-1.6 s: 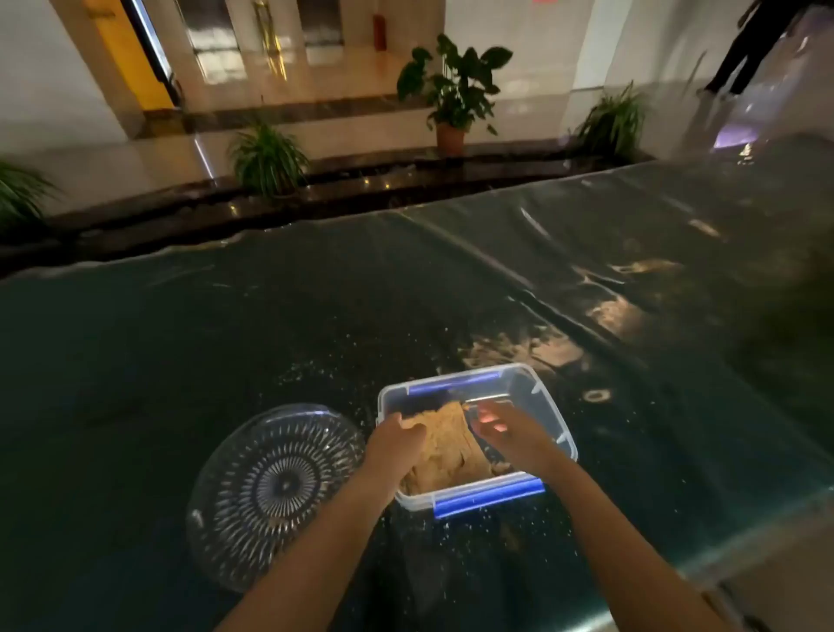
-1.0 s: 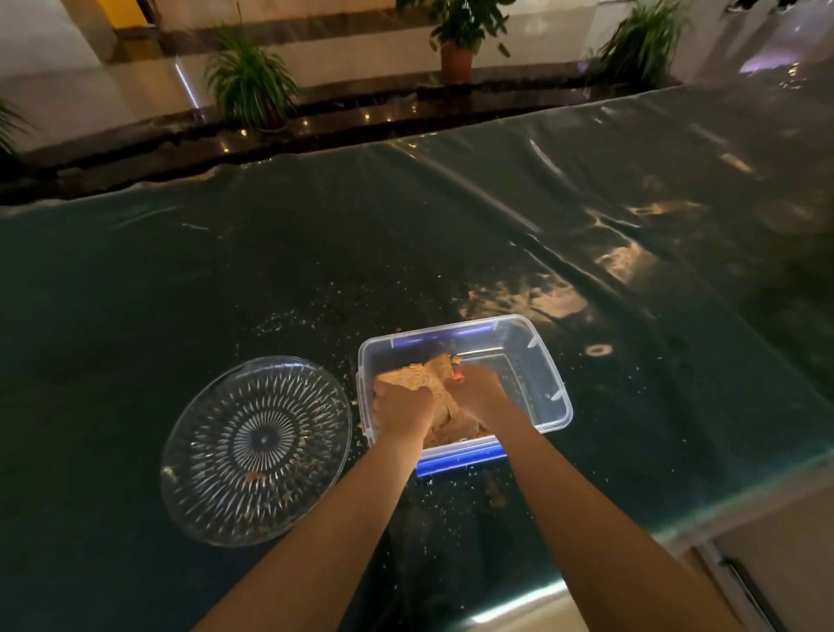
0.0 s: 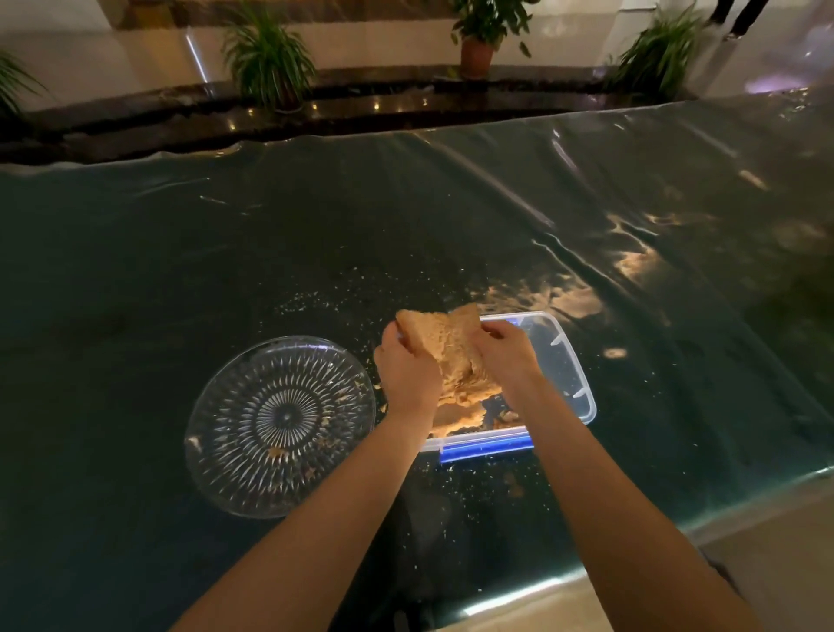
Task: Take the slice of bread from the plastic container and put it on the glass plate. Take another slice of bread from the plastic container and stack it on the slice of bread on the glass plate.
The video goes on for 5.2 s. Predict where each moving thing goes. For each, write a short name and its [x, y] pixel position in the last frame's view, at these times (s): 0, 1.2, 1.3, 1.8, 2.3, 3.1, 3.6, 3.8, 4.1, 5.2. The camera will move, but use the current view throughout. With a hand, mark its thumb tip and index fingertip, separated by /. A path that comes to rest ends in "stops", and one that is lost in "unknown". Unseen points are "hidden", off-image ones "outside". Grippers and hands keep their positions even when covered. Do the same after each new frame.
slice of brown bread: [450, 354] [266, 388] [267, 390] [267, 393] [260, 384] stops
slice of brown bread: [456, 416] [456, 416] [456, 416] [456, 416] [456, 416] [456, 416] [454, 388] [454, 391] [459, 391] [339, 360]
left hand: [421, 333]/[406, 321] [238, 388]/[230, 369] [235, 391]/[229, 371] [223, 398]/[229, 369] [285, 350]/[275, 322] [446, 368]/[402, 344] [447, 371]/[389, 357] unknown
right hand: [472, 316]/[467, 342] [286, 351]/[289, 371] [291, 355]/[296, 371] [286, 357]/[308, 346] [321, 330]/[336, 321] [467, 347]/[468, 354] [466, 364]/[469, 367] [467, 369]/[471, 371] [473, 366]/[474, 371] [359, 328]/[366, 330]

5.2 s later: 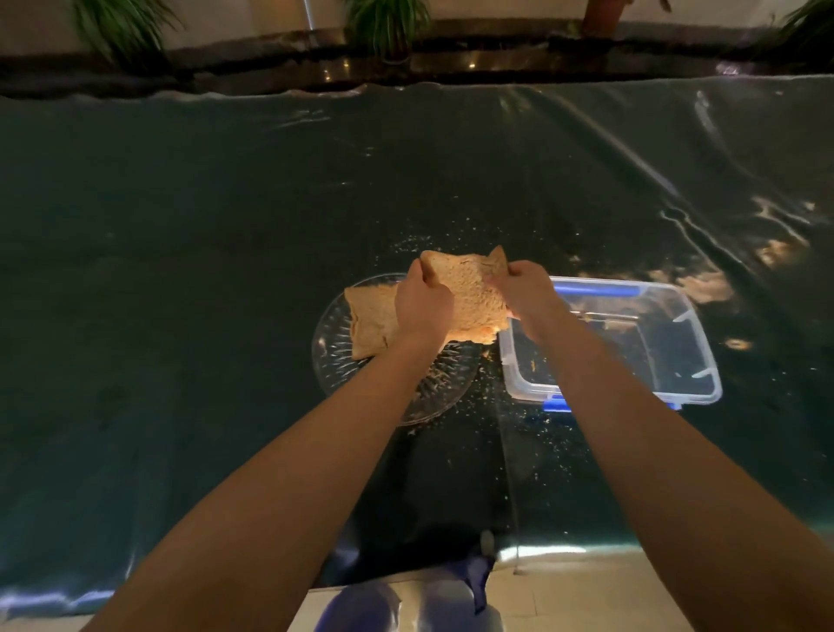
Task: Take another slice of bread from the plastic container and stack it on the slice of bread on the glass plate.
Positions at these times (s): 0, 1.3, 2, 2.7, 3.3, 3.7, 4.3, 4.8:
slice of brown bread: [467, 296] [387, 318] [384, 322] [387, 330] [385, 332] [384, 341] [389, 366] [388, 375]
left hand: [431, 281]/[428, 259] [356, 322]/[348, 297] [363, 327]/[345, 298] [361, 332]/[348, 308] [360, 328]/[351, 310] [358, 338]/[345, 317] [359, 369]/[344, 334] [363, 376]/[341, 345]
right hand: [485, 270]/[488, 275] [403, 303]/[411, 297] [401, 308]/[404, 304] [398, 317]/[406, 323] [401, 319]/[415, 303] [404, 326]/[416, 316] [419, 352]/[428, 344] [412, 358]/[422, 360]

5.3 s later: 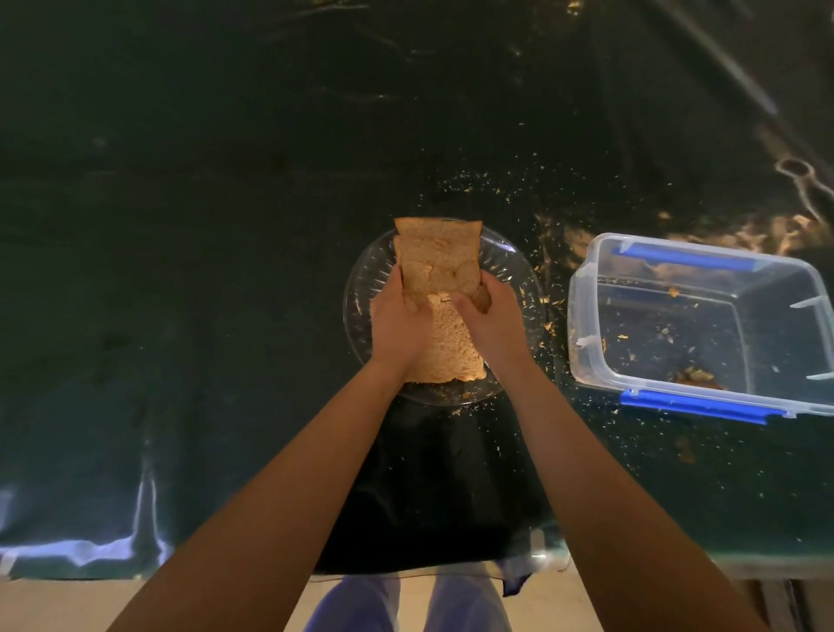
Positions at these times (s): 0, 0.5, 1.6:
left hand: [423, 298]/[421, 263] [428, 300]/[421, 261] [446, 346]/[407, 288]
right hand: [450, 293]/[460, 276] [458, 297]/[470, 276] [453, 336]/[492, 282]

